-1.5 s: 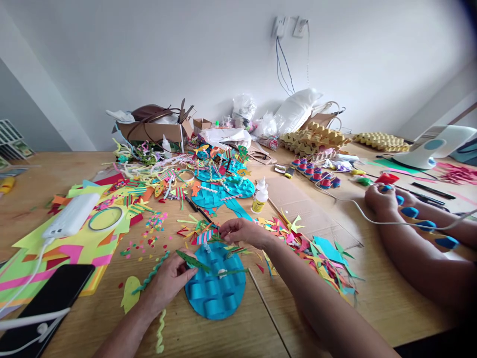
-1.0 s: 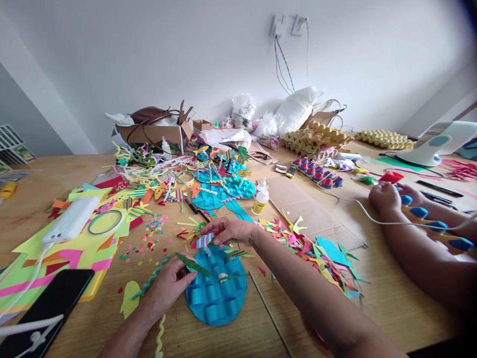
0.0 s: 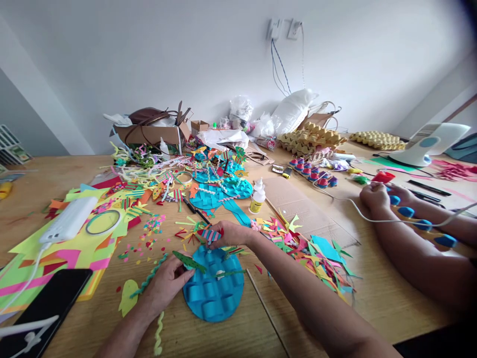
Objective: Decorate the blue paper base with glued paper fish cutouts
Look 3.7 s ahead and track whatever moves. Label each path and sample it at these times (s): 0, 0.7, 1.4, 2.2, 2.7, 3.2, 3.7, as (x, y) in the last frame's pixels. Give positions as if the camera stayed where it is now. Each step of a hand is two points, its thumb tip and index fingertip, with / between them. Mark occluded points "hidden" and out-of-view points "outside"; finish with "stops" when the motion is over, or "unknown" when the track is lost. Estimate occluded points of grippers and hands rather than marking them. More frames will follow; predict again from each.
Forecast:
left hand: (193, 270)/(195, 270) (192, 270)/(194, 270) (191, 269)/(194, 268) (192, 268)/(192, 259) (185, 263)/(186, 248) (191, 267)/(192, 254) (190, 267)/(192, 254)
right hand: (209, 252)/(209, 247) (208, 256)/(209, 249) (206, 258)/(208, 250) (208, 254)/(203, 244) (210, 253)/(202, 242) (213, 251)/(208, 244) (217, 243)/(213, 242)

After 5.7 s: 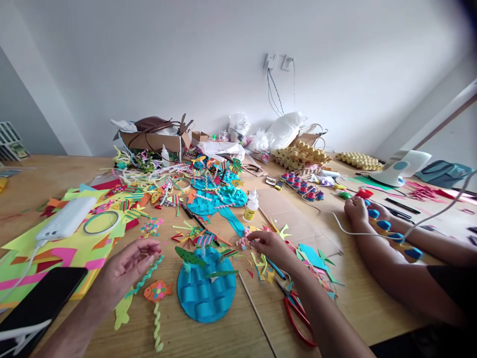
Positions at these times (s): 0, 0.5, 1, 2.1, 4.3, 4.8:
right hand: (250, 242)/(245, 243) (248, 218)/(252, 209) (246, 215)/(250, 207) (292, 301)/(284, 299) (258, 218)/(258, 209) (245, 215)/(245, 208)

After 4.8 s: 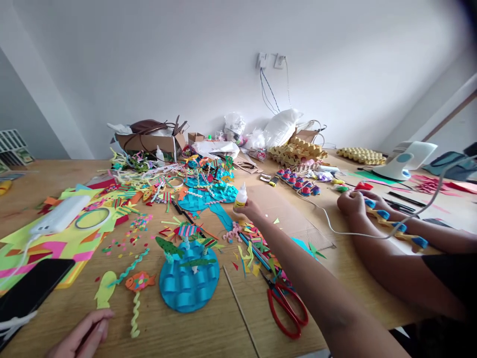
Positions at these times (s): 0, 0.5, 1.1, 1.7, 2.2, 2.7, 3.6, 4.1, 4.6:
glue bottle with yellow label: (241, 200) (256, 255) outside outside (208, 318) (195, 312) (182, 306) stops
right hand: (233, 210)/(234, 203) (253, 274)/(252, 261) outside/(221, 349) outside/(225, 341) (200, 335)/(214, 297) (185, 324)/(202, 296) (169, 317)/(190, 298) (166, 316)/(186, 302) (167, 312)/(184, 306)

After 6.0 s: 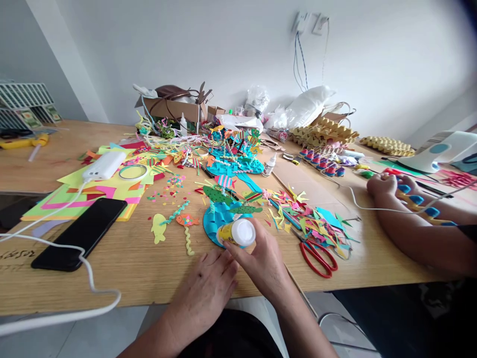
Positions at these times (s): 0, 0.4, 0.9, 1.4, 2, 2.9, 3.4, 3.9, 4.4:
glue bottle with yellow label: (236, 234) (251, 232) (250, 231) (241, 227) (235, 225) stops
right hand: (226, 239)/(235, 227) (242, 239)/(249, 230) (239, 239)/(249, 221) (230, 235)/(240, 228) (223, 234)/(233, 228) stops

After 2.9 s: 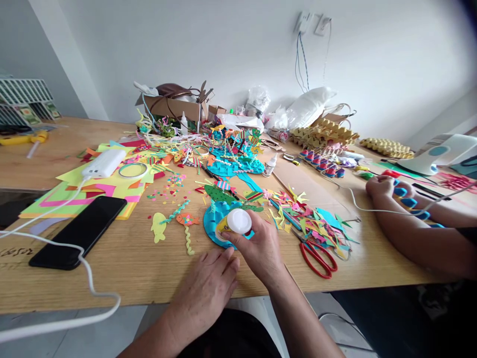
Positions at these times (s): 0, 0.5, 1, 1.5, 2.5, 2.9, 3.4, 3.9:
glue bottle with yellow label: (234, 224) (234, 224) (234, 225) (236, 225) (238, 226) (260, 224) (279, 223) (304, 243)
left hand: (234, 279)/(242, 265) (234, 279)/(242, 266) (234, 280)/(242, 266) (234, 279)/(242, 265) (235, 280)/(242, 264) (233, 279)/(241, 263) (233, 280)/(247, 275) (285, 277)/(271, 235)
right hand: (222, 231)/(234, 230) (225, 230)/(235, 232) (225, 231)/(236, 232) (224, 232)/(235, 229) (227, 233)/(238, 228) (257, 225)/(258, 219) (289, 221)/(281, 219) (313, 249)/(300, 237)

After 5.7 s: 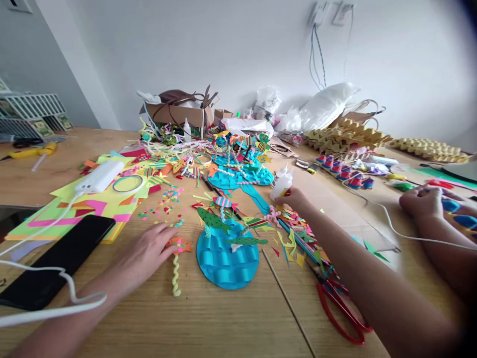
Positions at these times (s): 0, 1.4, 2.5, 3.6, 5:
orange paper fish on yellow zigzag stem: (177, 256) (232, 252) (222, 250) (220, 249) (217, 250)
left hand: (176, 242)/(181, 234) (189, 265)/(198, 260) (192, 287)/(210, 273) (199, 284)/(213, 273) (176, 285)/(199, 274)
right hand: (275, 200)/(277, 195) (218, 273)/(214, 281) (213, 263)/(212, 270) (213, 263)/(211, 271) (220, 270)/(216, 264)

